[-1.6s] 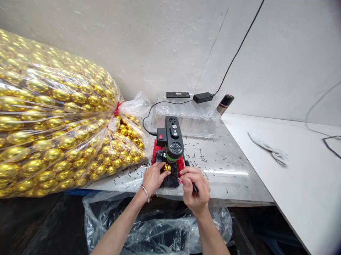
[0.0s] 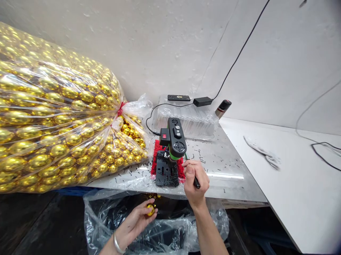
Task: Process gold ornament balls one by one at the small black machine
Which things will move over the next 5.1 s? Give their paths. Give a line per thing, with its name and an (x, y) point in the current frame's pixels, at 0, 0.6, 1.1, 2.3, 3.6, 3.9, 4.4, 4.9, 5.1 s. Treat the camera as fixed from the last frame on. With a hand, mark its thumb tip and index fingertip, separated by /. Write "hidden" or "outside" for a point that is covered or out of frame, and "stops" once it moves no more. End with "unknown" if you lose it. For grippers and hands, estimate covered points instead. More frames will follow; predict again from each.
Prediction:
black machine lever handle: (196, 183) (195, 184) (195, 184) (190, 189) (195, 184) stops
gold ornament ball: (150, 210) (162, 167) (167, 168) (169, 168) hidden hidden hidden hidden hidden
gold ornament ball: hidden hidden hidden hidden hidden (140, 140) (147, 167) (152, 168) (152, 167)
gold ornament ball: hidden hidden hidden hidden hidden (132, 147) (139, 178) (144, 179) (145, 177)
left hand: (155, 207)/(155, 200) (165, 167)/(164, 162) (169, 170)/(169, 165) (171, 170)/(169, 163) (146, 147)/(147, 144) (141, 141)/(142, 135) (144, 167)/(148, 159) (151, 167)/(153, 164) (152, 166)/(153, 160)
right hand: (189, 168)/(184, 174) (189, 169)/(183, 176) (188, 170)/(182, 177) (187, 174)/(181, 180) (188, 168)/(184, 177) stops

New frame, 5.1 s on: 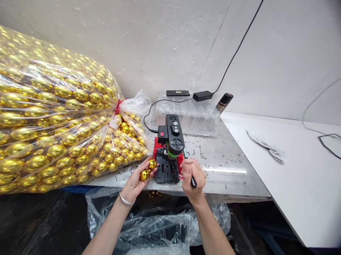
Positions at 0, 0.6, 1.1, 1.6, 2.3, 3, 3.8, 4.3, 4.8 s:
black machine lever handle: (192, 182) (198, 174) (194, 183) (185, 185) (194, 180) (193, 182) (187, 185) (189, 186) (195, 179)
gold ornament ball: (152, 164) (164, 165) (168, 165) (169, 165) (164, 206) hidden hidden hidden hidden
gold ornament ball: (144, 175) hidden hidden hidden (152, 214) (160, 162) (169, 165) (168, 165) (157, 210)
left hand: (151, 163)/(153, 157) (167, 168)/(166, 161) (171, 168)/(168, 163) (171, 169)/(168, 164) (164, 199)/(163, 207) (164, 162)/(163, 158) (170, 168)/(169, 161) (171, 167)/(169, 160) (157, 181)/(157, 170)
right hand: (186, 167)/(182, 177) (189, 159)/(184, 168) (186, 169)/(181, 176) (182, 176)/(177, 179) (188, 166)/(184, 176) (186, 167)/(182, 177) (183, 176)/(177, 179) (185, 172)/(180, 179) (188, 164)/(183, 173)

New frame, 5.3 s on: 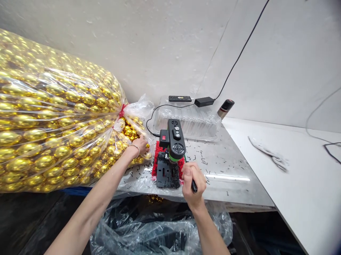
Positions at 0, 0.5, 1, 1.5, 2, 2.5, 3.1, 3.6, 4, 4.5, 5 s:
black machine lever handle: (193, 186) (192, 186) (193, 187) (193, 187) (194, 187) (194, 186) (197, 184) (186, 191) (185, 190) (195, 185) (194, 185)
gold ornament ball: hidden hidden hidden (142, 157) (160, 168) (162, 166) (169, 169) (170, 170) (170, 170) (159, 211) hidden
gold ornament ball: hidden hidden hidden (133, 170) (152, 180) (157, 178) hidden hidden hidden (144, 225) (147, 197)
left hand: (148, 149)/(147, 145) (149, 148)/(148, 139) (146, 145)/(144, 137) (142, 157)/(143, 152) (161, 166)/(159, 164) (168, 166)/(162, 163) (170, 173)/(169, 165) (171, 174)/(169, 166) (171, 174)/(169, 165) (157, 202)/(158, 211) (151, 197)/(152, 185)
right hand: (187, 170)/(184, 180) (186, 171)/(182, 180) (186, 172)/(182, 180) (187, 172)/(182, 179) (187, 172)/(182, 179) (187, 172)/(182, 179) (189, 169)/(183, 176) (184, 181)/(178, 184) (184, 179)/(179, 184) (189, 169)/(184, 179) (188, 170)/(184, 180)

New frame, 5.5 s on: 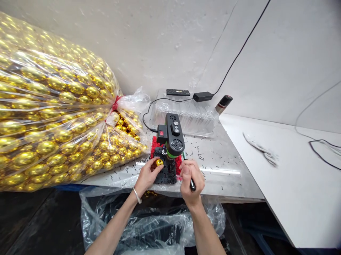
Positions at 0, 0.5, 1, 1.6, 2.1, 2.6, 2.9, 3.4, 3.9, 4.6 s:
black machine lever handle: (192, 184) (191, 185) (191, 187) (178, 184) (196, 179) (195, 181) (195, 181) (194, 183) stops
gold ornament ball: (159, 164) (165, 165) (166, 165) (166, 165) (158, 168) (153, 205) hidden hidden hidden hidden
left hand: (163, 165)/(161, 158) (167, 168)/(166, 160) (169, 170)/(167, 161) (169, 169)/(168, 161) (162, 172)/(160, 163) (155, 212)/(159, 196) (140, 164)/(146, 160) (134, 142)/(140, 139) unknown

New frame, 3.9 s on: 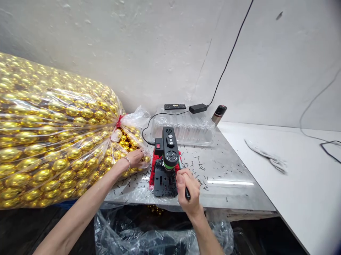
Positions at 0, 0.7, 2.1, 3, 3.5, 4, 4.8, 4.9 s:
black machine lever handle: (187, 193) (187, 193) (187, 195) (176, 195) (189, 192) (187, 194) stops
gold ornament ball: hidden (143, 156) (166, 177) (166, 177) (166, 215) hidden hidden hidden
gold ornament ball: hidden (136, 163) hidden hidden hidden (156, 213) (162, 177) (164, 177)
right hand: (181, 178)/(177, 189) (180, 179)/(177, 189) (180, 181)/(176, 189) (176, 189)/(172, 192) (181, 175)/(178, 185) (180, 179)/(177, 188) stops

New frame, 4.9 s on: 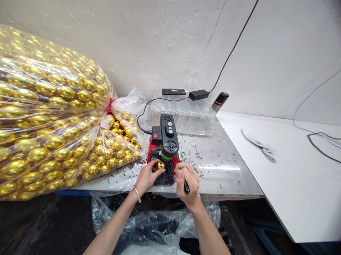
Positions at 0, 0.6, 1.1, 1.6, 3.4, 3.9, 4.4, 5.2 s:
black machine lever handle: (186, 186) (186, 187) (181, 188) (177, 187) (186, 185) stops
gold ornament ball: hidden hidden hidden hidden hidden (121, 132) (143, 179) (144, 171)
gold ornament ball: hidden hidden hidden hidden hidden (120, 143) (136, 196) (136, 187)
left hand: (164, 169)/(161, 160) (165, 169)/(163, 162) (166, 170)/(164, 163) (166, 170)/(164, 162) (136, 131)/(138, 131) (116, 128)/(124, 127) (140, 175)/(145, 169) (141, 170)/(145, 162)
right hand: (179, 172)/(174, 179) (178, 174)/(174, 180) (177, 178)/(172, 183) (175, 179)/(170, 183) (180, 170)/(175, 179) stops

